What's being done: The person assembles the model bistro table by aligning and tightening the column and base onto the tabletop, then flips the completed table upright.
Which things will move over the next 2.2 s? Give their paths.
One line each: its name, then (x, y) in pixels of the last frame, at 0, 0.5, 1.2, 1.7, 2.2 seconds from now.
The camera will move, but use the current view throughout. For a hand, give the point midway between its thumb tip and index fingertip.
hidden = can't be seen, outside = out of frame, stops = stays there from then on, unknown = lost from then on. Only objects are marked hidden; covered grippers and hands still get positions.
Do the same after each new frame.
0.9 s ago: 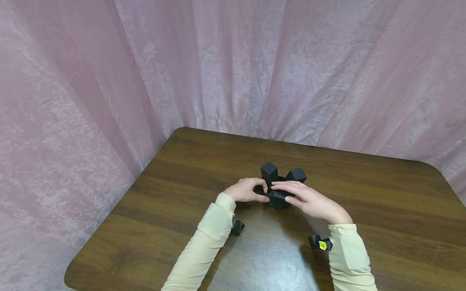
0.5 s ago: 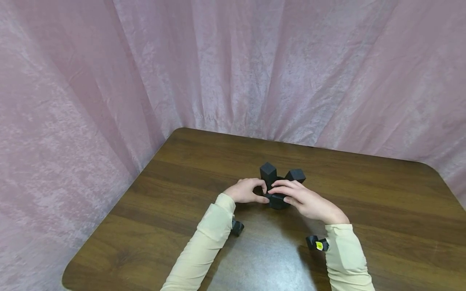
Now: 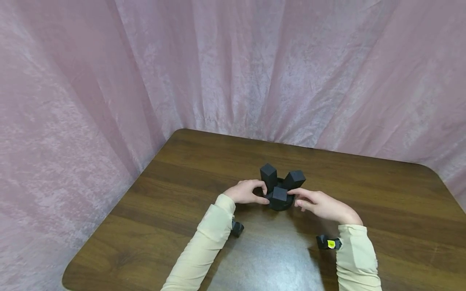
black three-legged model table: (280, 191) (280, 192) (279, 182) (282, 177) (284, 188)
left hand: (264, 198) (264, 199) (265, 188) (268, 179) (271, 176)
right hand: (288, 197) (287, 206) (288, 193) (290, 184) (292, 175)

